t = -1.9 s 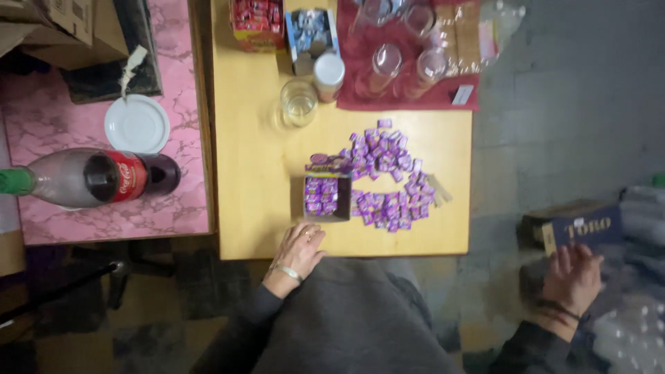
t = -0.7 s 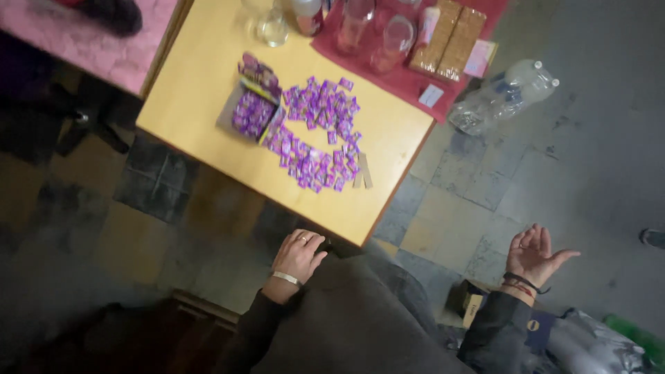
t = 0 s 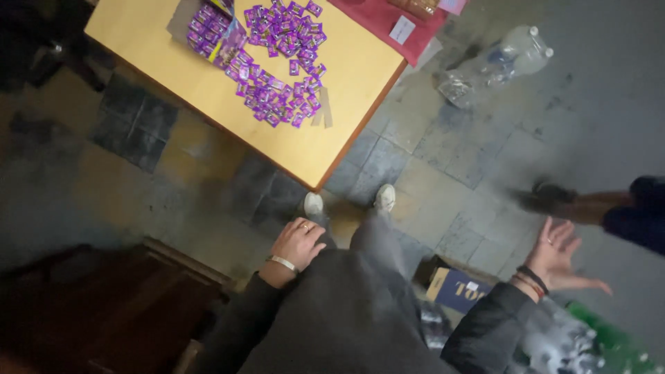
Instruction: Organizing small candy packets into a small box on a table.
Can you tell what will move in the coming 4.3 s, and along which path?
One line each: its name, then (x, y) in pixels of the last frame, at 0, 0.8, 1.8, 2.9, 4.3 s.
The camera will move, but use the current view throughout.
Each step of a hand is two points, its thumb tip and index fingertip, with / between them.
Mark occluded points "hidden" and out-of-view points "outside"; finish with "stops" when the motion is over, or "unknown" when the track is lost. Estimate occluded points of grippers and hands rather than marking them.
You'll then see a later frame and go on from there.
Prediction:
black smartphone: hidden (515, 187) (439, 200) (442, 178) (439, 192)
left hand: (323, 245)/(322, 231) (358, 251)/(355, 241) (359, 246)/(356, 235) (320, 212)/(316, 199) (241, 84)/(225, 66)
right hand: (609, 291)/(581, 237) (540, 200)/(531, 182) (451, 198)/(437, 199) (462, 178)/(450, 170) (480, 152)/(454, 157)

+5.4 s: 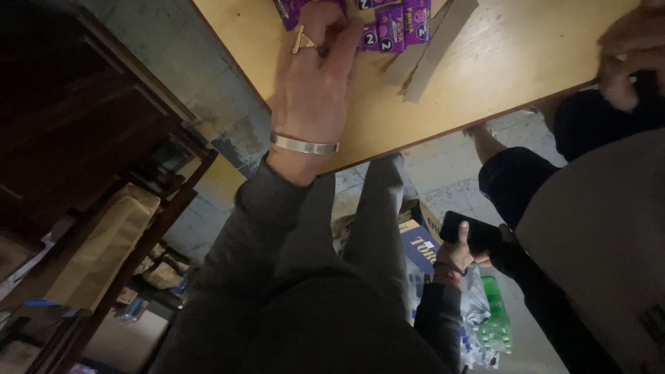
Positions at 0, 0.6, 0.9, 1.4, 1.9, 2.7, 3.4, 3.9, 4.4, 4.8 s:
black smartphone: (471, 232) (463, 233) (424, 225) (323, 242) hidden hidden (176, 243) hidden hidden hidden
left hand: (351, 50)/(358, 23) (354, 51)/(363, 16) (398, 236)/(391, 215) (310, 248)/(324, 246) (239, 297)/(241, 276) (241, 282)/(241, 256) (185, 256)/(196, 225) (141, 156)/(146, 143) (99, 56)/(106, 29) outside
right hand: (511, 217)/(483, 230) (496, 231)/(480, 255) (446, 219)/(434, 232) (367, 241)/(360, 233) (310, 288)/(305, 278) (312, 286)/(307, 280) (265, 260)/(265, 243) (189, 190)/(200, 167) (270, 24)/outside (327, 67)/(339, 46)

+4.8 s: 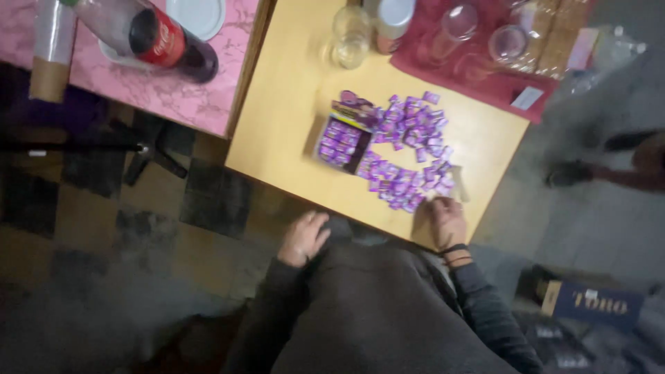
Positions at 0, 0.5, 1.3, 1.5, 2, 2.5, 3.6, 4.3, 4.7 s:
purple candy packet: hidden hidden hidden hidden (422, 185) (435, 177) (383, 160) hidden hidden
purple candy packet: hidden hidden hidden hidden hidden hidden hidden (401, 167) (368, 136)
left hand: (327, 230)/(325, 217) (345, 163)/(346, 161) (353, 170)/(356, 162) (356, 174)/(361, 166) (349, 166)/(353, 159) (353, 170)/(357, 165) (337, 162)/(342, 146) (335, 165)/(340, 153) (335, 163)/(337, 153)
right hand: (430, 212)/(429, 203) (378, 194)/(388, 184) (407, 180)/(413, 166) (412, 189)/(427, 186) (414, 183)/(426, 182) (427, 184)/(430, 182) (385, 167)/(385, 157) (392, 168)/(401, 161) (370, 146)/(371, 139)

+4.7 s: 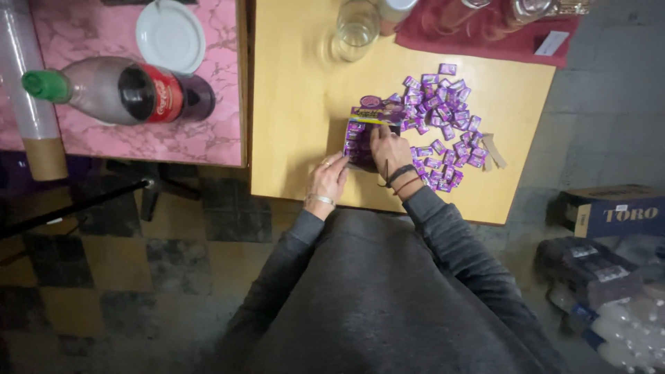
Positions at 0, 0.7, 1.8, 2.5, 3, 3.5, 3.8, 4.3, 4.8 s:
purple candy packet: hidden (432, 167) (352, 146) hidden hidden hidden hidden hidden hidden
purple candy packet: hidden hidden hidden (412, 167) (372, 145) hidden hidden hidden hidden
purple candy packet: hidden hidden hidden hidden hidden hidden (424, 153) (416, 150) (369, 129)
left hand: (346, 169)/(346, 158) (348, 170)/(348, 157) (346, 169)/(347, 158) (369, 177)/(355, 143) (367, 186)/(351, 138) (360, 185)/(351, 147) (354, 190)/(347, 157) (382, 180)/(369, 144) (378, 182)/(367, 152)
right hand: (378, 141)/(378, 134) (438, 171)/(439, 163) (360, 148)/(360, 145) (409, 173)/(420, 163) (367, 150)/(378, 146) (375, 163)/(379, 158) (431, 155)/(430, 145) (420, 148)/(423, 146) (372, 141)/(374, 138)

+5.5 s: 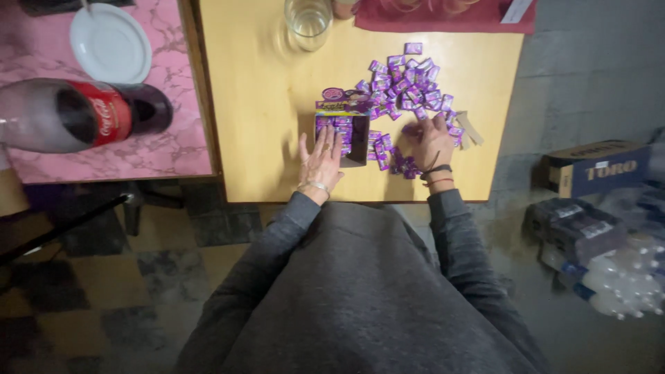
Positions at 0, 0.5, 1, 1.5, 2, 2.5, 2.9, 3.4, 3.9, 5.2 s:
purple candy packet: (422, 116) (340, 136) hidden hidden hidden hidden hidden hidden hidden hidden
purple candy packet: hidden hidden hidden (384, 144) (325, 137) hidden hidden hidden hidden hidden
purple candy packet: hidden hidden hidden hidden hidden hidden (400, 154) (381, 138) (343, 122) hidden
left hand: (342, 175)/(337, 133) (335, 172)/(332, 155) (329, 163)/(331, 152) (326, 158)/(326, 143) (323, 171)/(325, 161) (325, 170)/(326, 162) (330, 171)/(330, 161) (335, 173)/(333, 164) (346, 175)/(332, 153) (331, 169)/(327, 164)
right hand: (410, 134)/(416, 124) (347, 146)/(345, 143) (351, 149)/(352, 147) (384, 144)/(394, 136) (334, 143)/(334, 140) (331, 135)/(332, 134) (395, 153)/(404, 151) (383, 146)/(386, 140) (349, 135)/(348, 131) (345, 137)/(346, 134)

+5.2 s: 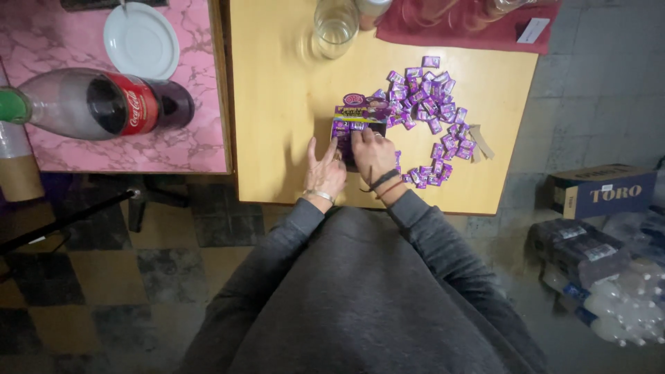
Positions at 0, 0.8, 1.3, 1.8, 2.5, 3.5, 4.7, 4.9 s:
purple candy packet: hidden (394, 158) (359, 150) (345, 149) hidden hidden hidden hidden
left hand: (342, 174)/(338, 169) (349, 196)/(337, 143) (337, 187)/(335, 149) (336, 178)/(332, 157) (333, 158)/(332, 141) (335, 167)/(333, 145) (336, 172)/(335, 148) (337, 173)/(335, 146)
right hand: (358, 143)/(359, 140) (392, 160)/(403, 159) (363, 156)/(364, 151) (348, 154)/(351, 156) (353, 156)/(362, 151) (365, 159)/(362, 153) (382, 171)/(387, 163) (383, 173)/(388, 166)

